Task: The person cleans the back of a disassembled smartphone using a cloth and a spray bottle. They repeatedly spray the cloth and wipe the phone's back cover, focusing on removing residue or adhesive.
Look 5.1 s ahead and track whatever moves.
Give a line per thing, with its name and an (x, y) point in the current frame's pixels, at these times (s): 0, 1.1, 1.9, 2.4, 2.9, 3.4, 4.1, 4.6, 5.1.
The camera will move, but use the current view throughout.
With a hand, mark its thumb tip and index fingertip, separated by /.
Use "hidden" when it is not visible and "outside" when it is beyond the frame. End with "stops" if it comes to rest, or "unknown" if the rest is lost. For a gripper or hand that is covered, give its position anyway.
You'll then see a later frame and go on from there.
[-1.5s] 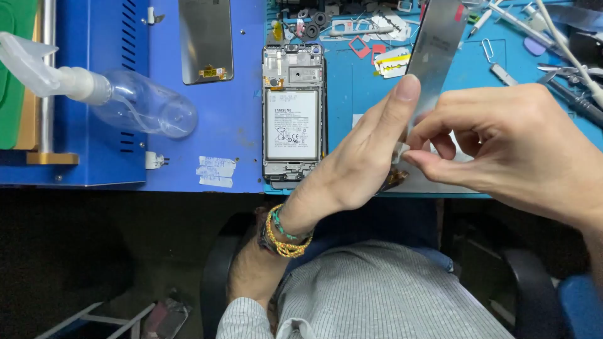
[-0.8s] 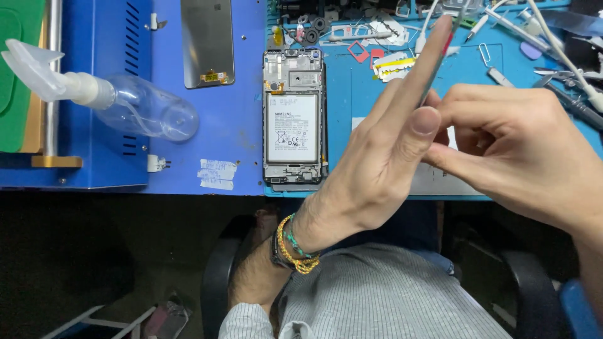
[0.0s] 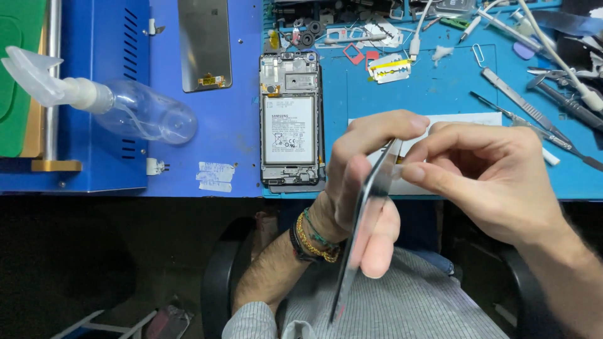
silver-backed phone display panel with red tabs: (363, 221) (438, 83) (453, 90) (361, 126) (340, 109) (402, 74) (410, 78) (428, 82) (344, 124)
left hand: (378, 242)/(358, 171) (421, 116)/(461, 142) (440, 153)/(460, 38) (378, 207)/(391, 190) (343, 204)/(414, 113) (388, 126)/(428, 121) (383, 83)/(430, 150) (416, 143)/(442, 28) (346, 199)/(322, 162)
right hand: (406, 167)/(414, 171) (409, 173)/(406, 161) (426, 151)/(440, 165) (409, 145)/(423, 150) (421, 157)/(419, 136) (408, 151)/(414, 155) (422, 148)/(416, 135) (415, 140)/(425, 143) (405, 139)/(416, 144)

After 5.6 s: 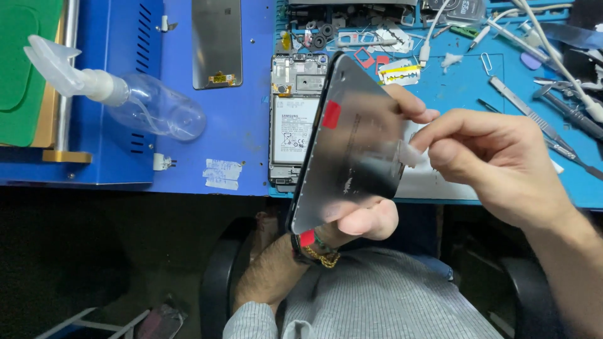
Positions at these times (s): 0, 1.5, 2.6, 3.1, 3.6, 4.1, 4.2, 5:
silver-backed phone display panel with red tabs: (351, 146) (409, 77) (280, 91) (390, 102) (426, 147) stops
small white sticker: (409, 153) (397, 151) (458, 106) (535, 140) (532, 129) (454, 220) (443, 231) (426, 221)
left hand: (359, 236)/(411, 129) (390, 81)/(409, 131) (256, 157)/(348, 75) (400, 93)/(428, 62) (449, 194)/(434, 205) (448, 244)/(445, 197) (442, 236)/(442, 226) (417, 237)/(422, 223)
right hand: (430, 144)/(416, 152) (425, 151)/(424, 135) (463, 98)/(468, 107) (538, 141)/(497, 147) (542, 129)/(521, 133) (464, 222)/(469, 224) (451, 232)/(457, 240) (433, 230)/(423, 214)

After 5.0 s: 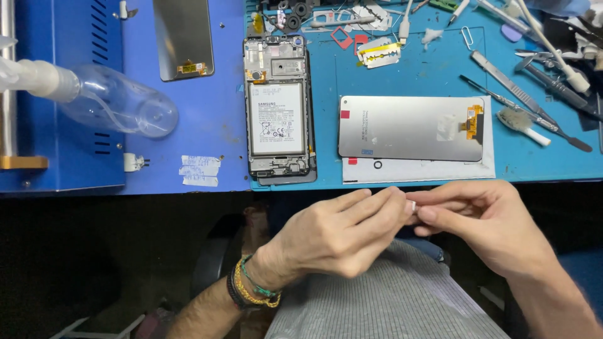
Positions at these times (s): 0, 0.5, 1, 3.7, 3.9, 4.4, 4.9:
beige cloth rag: (594, 57) (594, 57) (594, 57) outside outside (463, 273) (339, 261)
small white sticker: (412, 206) (393, 249) hidden hidden hidden hidden hidden
left hand: (402, 223)/(407, 208) (387, 255)/(387, 251) (401, 306)/(403, 293) (418, 260)/(433, 249) (434, 265)/(451, 255) (451, 327)/(437, 301) (298, 330)/(304, 237)
right hand: (420, 214)/(410, 199) (389, 262)/(382, 251) (392, 278)/(374, 269) outside (542, 158)/(562, 149) (495, 302)/(486, 280) (323, 212)/(312, 195)

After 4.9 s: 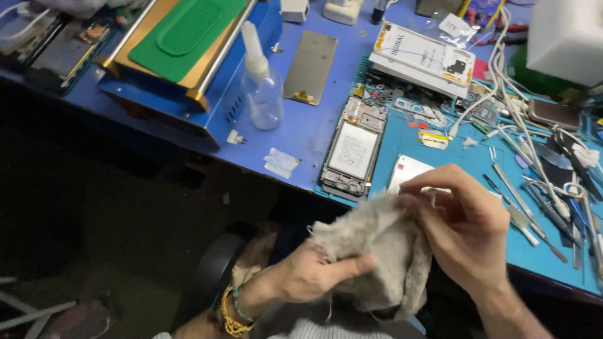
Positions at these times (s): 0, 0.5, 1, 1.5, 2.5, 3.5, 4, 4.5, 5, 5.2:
clear spray bottle: (261, 87) (261, 87) (332, 251) (308, 262) (302, 262) (285, 104) stops
beige cloth rag: (379, 256) (249, 282) (178, 236) (173, 231) (170, 235) (199, 225) (293, 233) (437, 278) (502, 210) (495, 201)
left hand: (374, 261)/(389, 208) (274, 254)/(236, 296) (149, 228)/(191, 203) (141, 232)/(191, 200) (152, 231)/(191, 210) (166, 216)/(204, 190) (255, 208)/(278, 181) (402, 284)/(385, 287) (453, 274)/(453, 254) (467, 254)/(449, 255)
right hand: (407, 196)/(406, 183) (232, 84)/(242, 29) (289, 277)/(283, 252) (266, 287)/(253, 255) (262, 278)/(248, 246) (266, 109)/(290, 66) (357, 251)/(348, 235) (397, 307)/(402, 306) (479, 261)/(461, 250) (467, 274)/(461, 244)

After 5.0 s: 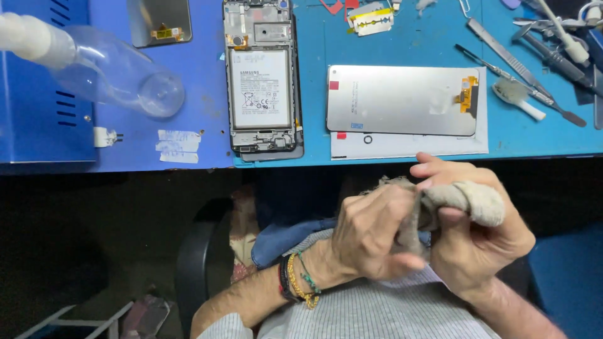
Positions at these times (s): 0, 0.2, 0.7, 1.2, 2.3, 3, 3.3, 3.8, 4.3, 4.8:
beige cloth rag: (443, 207) (452, 197) (480, 127) (434, 134) (428, 132) (437, 125) (429, 125) (414, 123) (419, 120) (419, 120)
left hand: (421, 239)/(423, 197) (439, 196)/(420, 196) (363, 184)/(374, 163) (373, 141)/(377, 131) (375, 146)/(377, 134) (373, 140)/(377, 130) (377, 142)/(377, 130) (365, 141)/(374, 128) stops
right hand: (454, 214)/(431, 192) (439, 237)/(431, 179) (467, 132)/(464, 131) (432, 149)/(431, 147) (423, 146)/(429, 146) (421, 137)/(440, 144) (419, 139)/(438, 143) (401, 135)/(440, 142) (407, 129)/(441, 132) (411, 129)/(442, 131)

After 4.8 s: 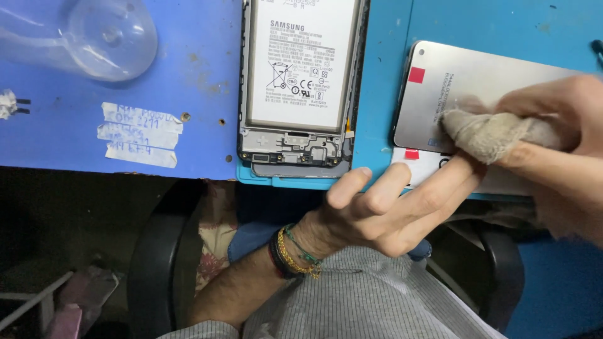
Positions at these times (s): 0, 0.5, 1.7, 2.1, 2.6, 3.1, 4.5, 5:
beige cloth rag: (495, 136) (487, 141) (487, 138) (502, 150) (513, 146) (527, 141) (490, 144) (488, 135)
left hand: (468, 187)/(477, 160) (466, 189)/(485, 158) (475, 185)/(486, 161) (470, 185)/(484, 161) (476, 190)/(490, 159) (482, 188)/(491, 161) (471, 185)/(482, 160) (479, 190)/(487, 162)
right hand: (484, 147)/(522, 155) (487, 160)/(489, 156) (490, 158)/(507, 136) (490, 171)/(544, 178) (493, 160)/(537, 171) (515, 155)/(529, 115) (493, 151)/(508, 113) (499, 147)/(501, 112)

